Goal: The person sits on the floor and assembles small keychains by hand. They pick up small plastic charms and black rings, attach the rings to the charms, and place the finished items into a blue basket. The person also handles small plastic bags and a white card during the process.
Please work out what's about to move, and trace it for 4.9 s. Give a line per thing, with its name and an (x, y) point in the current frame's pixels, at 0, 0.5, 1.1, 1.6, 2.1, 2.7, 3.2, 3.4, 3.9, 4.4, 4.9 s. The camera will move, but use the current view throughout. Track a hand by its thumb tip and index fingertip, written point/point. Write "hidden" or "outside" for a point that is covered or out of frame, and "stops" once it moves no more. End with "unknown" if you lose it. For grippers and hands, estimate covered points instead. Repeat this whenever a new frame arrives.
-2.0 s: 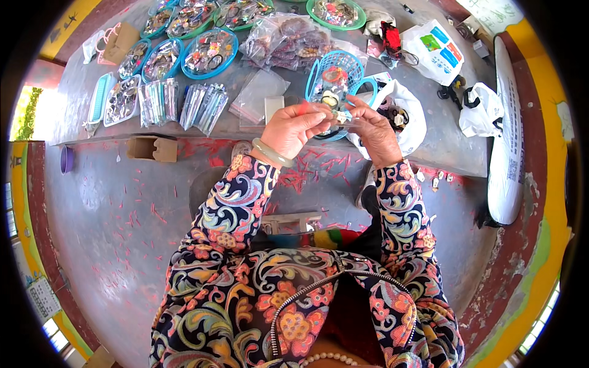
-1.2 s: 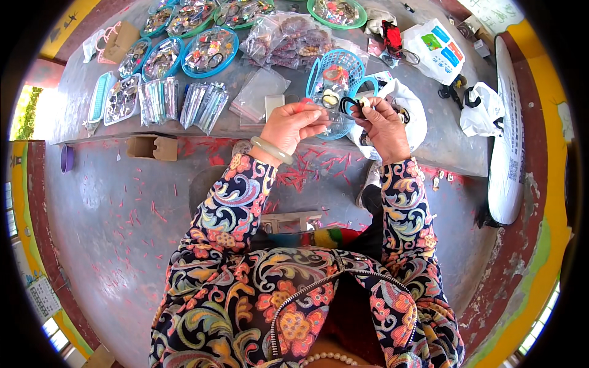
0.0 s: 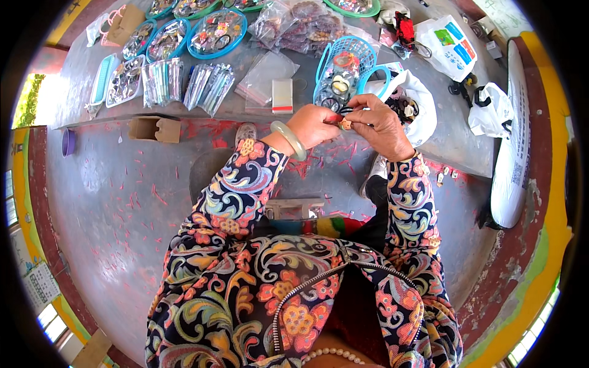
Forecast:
black hair tie with charm: (345, 115) (342, 119) (342, 130) (345, 131) (346, 127) (347, 128) (346, 123) (346, 125) (353, 115) (360, 104) (351, 109)
small clear plastic bag: (337, 124) (335, 132) (337, 135) (342, 134) (347, 119) (347, 119) (345, 118) (346, 118) (346, 116) (346, 115) (341, 118)
left hand: (338, 131)/(338, 129) (336, 122)/(341, 125) (339, 122)/(343, 127) (346, 138)/(351, 131) (342, 128)/(344, 125) (346, 135)/(347, 127) (348, 135)/(345, 130) (348, 134)/(347, 129) (347, 131)/(350, 128) (343, 113)/(348, 107) (342, 123)/(347, 113)
right hand: (353, 126)/(348, 119) (353, 130)/(347, 122) (350, 133)/(348, 128) (352, 133)/(352, 128) (357, 122)/(353, 114) (358, 124)/(349, 104) (355, 125)/(347, 107) (354, 123)/(349, 106) (351, 127)/(342, 112) (369, 101)/(364, 98) (365, 107)/(358, 99)

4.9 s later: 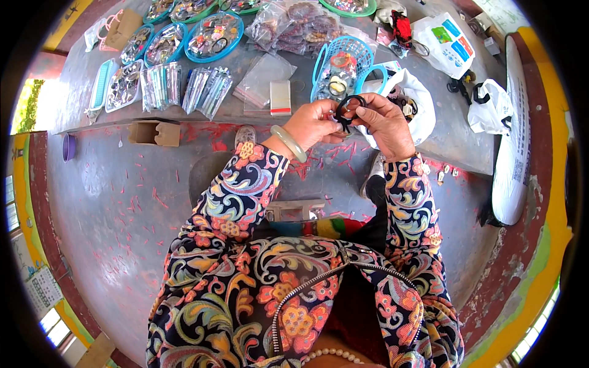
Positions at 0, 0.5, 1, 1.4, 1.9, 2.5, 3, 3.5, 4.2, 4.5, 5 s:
black hair tie with charm: (349, 110) (344, 103) (339, 102) (337, 100) (341, 100) (349, 101) (358, 105) (361, 100) (361, 131) (372, 124) (360, 131)
left hand: (340, 124)/(345, 115) (336, 120)/(341, 110) (335, 117)/(338, 108) (336, 115)/(339, 105) (340, 122)/(343, 107) (343, 120)/(345, 108) (341, 121)/(343, 105) (344, 122)/(339, 93) (337, 127)/(339, 102) (337, 119)/(339, 106) (330, 110)/(333, 107)
right hand: (362, 108)/(355, 100) (351, 116)/(350, 116) (355, 112)/(350, 116) (353, 119)/(352, 113) (351, 116)/(351, 113) (353, 115)/(351, 101) (350, 119)/(347, 113) (359, 104)/(355, 103) (353, 122)/(346, 119) (354, 110)/(350, 112) (353, 121)/(344, 113)

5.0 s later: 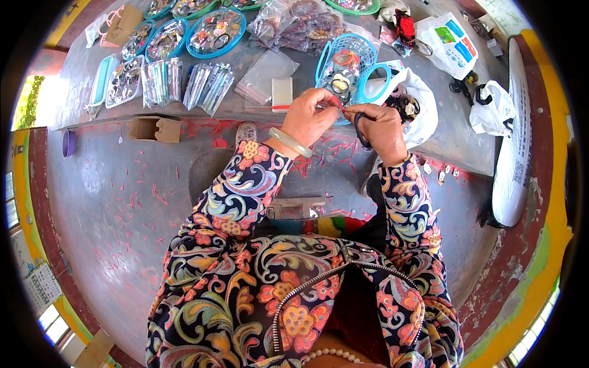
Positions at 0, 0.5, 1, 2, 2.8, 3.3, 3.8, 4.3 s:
black hair tie with charm: (362, 130) (361, 129) (358, 131) (362, 101) (351, 104) (349, 105) stops
small clear plastic bag: (340, 110) (337, 112) (335, 115) (337, 110) (344, 121) (346, 122) (348, 123) hidden
left hand: (332, 109)/(336, 105) (328, 112)/(330, 108) (328, 115)/(332, 108) (325, 111)/(323, 108) (338, 126)/(338, 119) (343, 127)/(337, 124) (341, 124)/(334, 122) (342, 123)/(335, 115)
right hand: (355, 119)/(346, 112) (353, 117)/(345, 112) (348, 120)/(340, 117) (354, 115)/(356, 101) (352, 118)/(354, 110) (347, 116)/(351, 108) stops

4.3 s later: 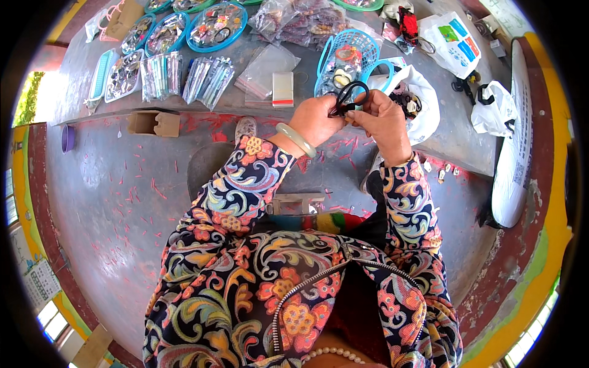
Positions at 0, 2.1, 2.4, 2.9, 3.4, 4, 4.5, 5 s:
black hair tie with charm: (350, 99) (350, 105) (347, 107) (345, 105) (344, 100) (340, 96) (329, 86) (324, 87)
small clear plastic bag: hidden hidden hidden (349, 118) (349, 116) (349, 114) (346, 106) (342, 103)
left hand: (345, 120)/(338, 111) (344, 120)/(342, 107) (344, 119)/(343, 107) (345, 119)/(347, 107) (346, 117)/(346, 105) (347, 111)/(345, 102) (338, 102)/(337, 94) (334, 98)/(332, 91)
right hand: (352, 114)/(357, 103) (352, 112)/(349, 103) (352, 115)/(349, 105) (357, 119)/(351, 103) (354, 122)/(352, 86) (354, 122)/(353, 78) (360, 113)/(359, 88) (350, 111)/(351, 110)

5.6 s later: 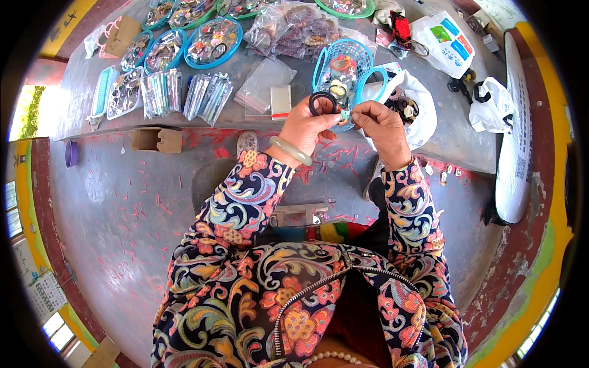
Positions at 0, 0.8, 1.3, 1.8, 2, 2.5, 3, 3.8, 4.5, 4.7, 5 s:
black hair tie with charm: (323, 105) (329, 106) (333, 108) (332, 110) (331, 110) (325, 105) (334, 109) (335, 115) (354, 111) (357, 108) (359, 115)
small clear plastic bag: (345, 116) (345, 121) (347, 121) (345, 122) (344, 126) (339, 121) (343, 125) (348, 126) (353, 127) (349, 125) (350, 135)
left hand: (337, 116)/(330, 108) (339, 126)/(338, 107) (343, 129)/(342, 110) (344, 128)/(340, 110) (341, 128)/(339, 114) (337, 121)/(333, 110) (339, 124)/(335, 110) (340, 127)/(335, 117) (346, 128)/(345, 117) (347, 132)/(351, 121) (347, 137)/(352, 131)
right hand: (355, 117)/(353, 115) (352, 115)/(352, 116) (350, 117)/(350, 117) (349, 119)/(349, 120) (351, 117)/(350, 120) (348, 118)/(352, 115) (352, 122)/(353, 117) (350, 124)/(349, 121) (358, 118)/(357, 113) (360, 115)/(360, 109) (359, 121)/(359, 104)

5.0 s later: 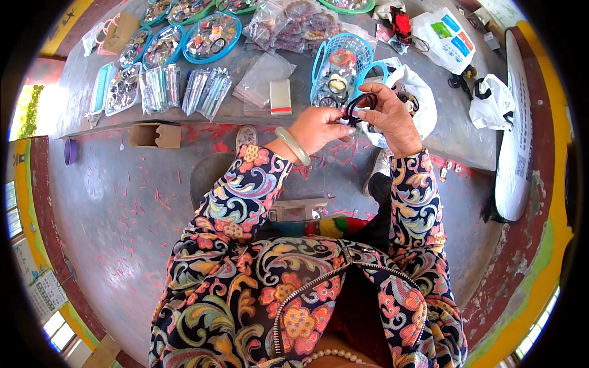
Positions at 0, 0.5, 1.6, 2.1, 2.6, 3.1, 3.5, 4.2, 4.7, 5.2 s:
black hair tie with charm: (360, 108) (359, 121) (352, 124) (351, 101) (346, 100) (345, 101) (344, 100) (344, 101) (343, 108) (350, 113)
small clear plastic bag: (351, 128) (346, 126) hidden hidden (336, 120) (335, 120) (335, 120) (333, 120) (334, 121) (341, 125)
left hand: (347, 130)/(352, 125) (350, 136)/(350, 132) (348, 133)/(355, 121) (341, 113)/(348, 104) (328, 99)/(337, 102) (328, 97)/(334, 103) (326, 96)/(334, 103) (327, 99)/(336, 100) (332, 100)/(341, 103) (337, 104)/(341, 104)
right hand: (360, 114)/(359, 97) (354, 128)/(349, 119) (354, 116)/(357, 115) (352, 123)/(350, 106) (349, 125)/(347, 108) (348, 127)/(345, 110) (347, 126)/(345, 109) (346, 127)/(345, 110) (346, 133)/(343, 120) (351, 121)/(346, 116)

